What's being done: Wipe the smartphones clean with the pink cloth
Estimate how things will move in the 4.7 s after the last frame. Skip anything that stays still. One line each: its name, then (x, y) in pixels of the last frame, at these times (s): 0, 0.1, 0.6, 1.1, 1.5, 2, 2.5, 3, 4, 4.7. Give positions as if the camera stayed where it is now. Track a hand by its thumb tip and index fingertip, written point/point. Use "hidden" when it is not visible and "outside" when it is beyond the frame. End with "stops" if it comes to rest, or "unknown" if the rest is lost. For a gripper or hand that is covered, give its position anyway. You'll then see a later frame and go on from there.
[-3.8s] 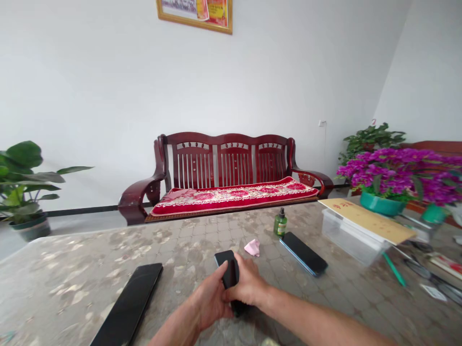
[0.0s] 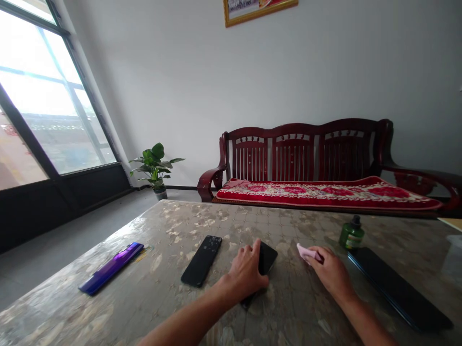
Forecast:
pink cloth: (307, 253) (305, 251) (310, 250) (273, 258) (271, 250) (264, 254) (262, 256) (258, 257) (264, 256) (269, 253)
glossy black smartphone: (258, 272) (265, 271) (267, 272) (263, 275) (265, 277) (265, 277) (265, 277) (264, 276) (266, 277) (267, 278)
left hand: (265, 280)/(258, 240) (272, 284)/(265, 243) (273, 274)/(264, 254) (256, 307)/(267, 277) (260, 305)/(268, 291) (257, 303)/(270, 297) (255, 309)/(270, 296) stops
right hand: (308, 255)/(307, 251) (308, 254)/(307, 252) (311, 251)/(309, 248) (279, 264)/(269, 256) (278, 258)/(268, 248) (274, 262)/(261, 250) (275, 267)/(259, 254) (270, 266)/(254, 255) (280, 269)/(260, 255) (281, 263)/(264, 249)

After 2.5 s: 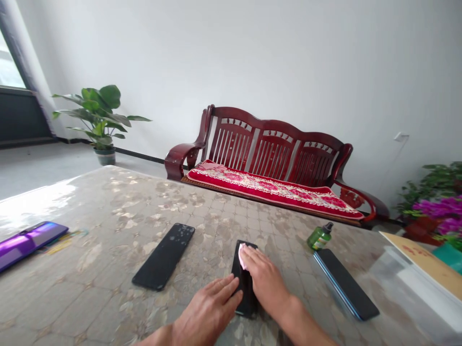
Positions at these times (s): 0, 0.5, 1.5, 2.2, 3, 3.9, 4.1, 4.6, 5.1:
pink cloth: (243, 255) (238, 255) (245, 254) (250, 251) (242, 264) (241, 275) (245, 252) (246, 257) (250, 258)
right hand: (253, 265)/(237, 250) (248, 265)/(231, 251) (257, 268)/(239, 252) (259, 261)/(243, 245) (254, 273)/(235, 258) (255, 285)/(234, 267) (255, 263)/(237, 248) (257, 269)/(238, 254) (261, 270)/(242, 254)

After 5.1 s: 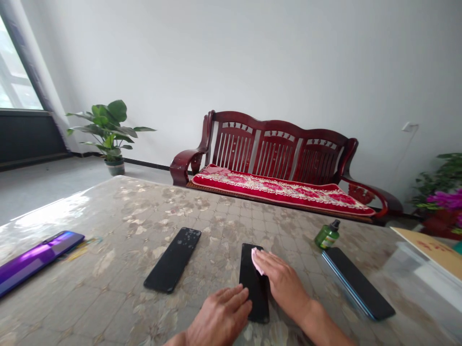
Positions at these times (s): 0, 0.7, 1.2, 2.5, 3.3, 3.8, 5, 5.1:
pink cloth: (256, 259) (252, 261) (247, 262) (252, 262) (255, 271) (275, 246) (255, 260) (258, 258)
glossy black smartphone: (253, 283) (253, 282) (254, 282) (254, 281) (252, 293) (249, 271) (242, 271) (244, 271)
left hand: (247, 316)/(254, 308) (246, 315)/(254, 308) (245, 315)/(254, 310) (238, 317)/(253, 315) (231, 292)/(270, 257) (238, 290)/(234, 260) (234, 290)/(231, 265) (234, 290)/(231, 266)
right hand: (268, 271)/(248, 256) (262, 272)/(244, 257) (257, 270)/(239, 256) (259, 268)/(243, 260) (258, 270)/(247, 272) (283, 251)/(273, 243) (263, 269)/(246, 256) (266, 266)/(250, 253)

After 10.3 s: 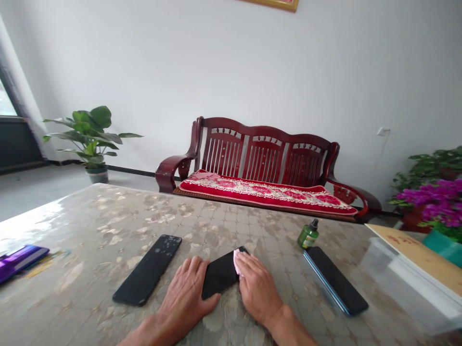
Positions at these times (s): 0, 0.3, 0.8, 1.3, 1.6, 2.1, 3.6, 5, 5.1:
pink cloth: (238, 261) (241, 256) (233, 255) (227, 273) (242, 264) (231, 259) (221, 245) (234, 239) (235, 242)
glossy black smartphone: (221, 274) (224, 277) (222, 279) (226, 283) (226, 281) (226, 281) (229, 263) stops
left hand: (212, 293)/(212, 267) (212, 300)/(213, 272) (212, 306)/(214, 274) (214, 309)/(217, 275) (215, 308)/(216, 275) (216, 307)/(216, 279) (224, 305)/(222, 266) (226, 303)/(226, 248) (226, 304)/(225, 248)
right hand: (246, 275)/(231, 255) (245, 271)/(233, 252) (239, 269)/(228, 252) (238, 282)/(224, 264) (250, 283)/(235, 260) (238, 270)/(225, 252) (229, 250)/(217, 242) (243, 249)/(230, 231) (243, 254)/(229, 236)

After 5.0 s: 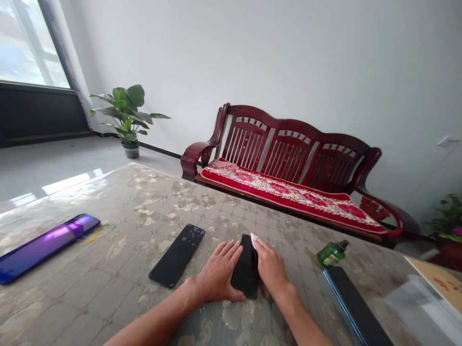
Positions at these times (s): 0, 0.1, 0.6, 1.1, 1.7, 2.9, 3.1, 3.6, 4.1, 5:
pink cloth: (254, 241) (255, 245) (251, 248) (246, 261) (245, 281) (255, 246) (254, 243) (258, 235) (264, 232) (269, 230)
glossy black smartphone: (247, 266) (247, 266) (248, 267) (247, 266) (248, 265) (242, 258) (242, 255) (242, 254) (244, 252) (254, 254)
left hand: (243, 302)/(245, 249) (243, 303)/(245, 249) (243, 302)/(246, 249) (244, 301)/(244, 249) (243, 300)/(245, 249) (230, 272)/(235, 267) (229, 269)/(235, 266) (230, 265)/(233, 270) (229, 263)/(229, 272) (252, 249)/(250, 256)
right hand: (262, 253)/(251, 233) (262, 259)/(250, 238) (261, 264)/(246, 245) (260, 278)/(242, 258) (256, 298)/(240, 277) (264, 265)/(252, 245) (261, 260)/(249, 240) (264, 250)/(252, 233) (269, 243)/(259, 230) (276, 241)/(267, 226)

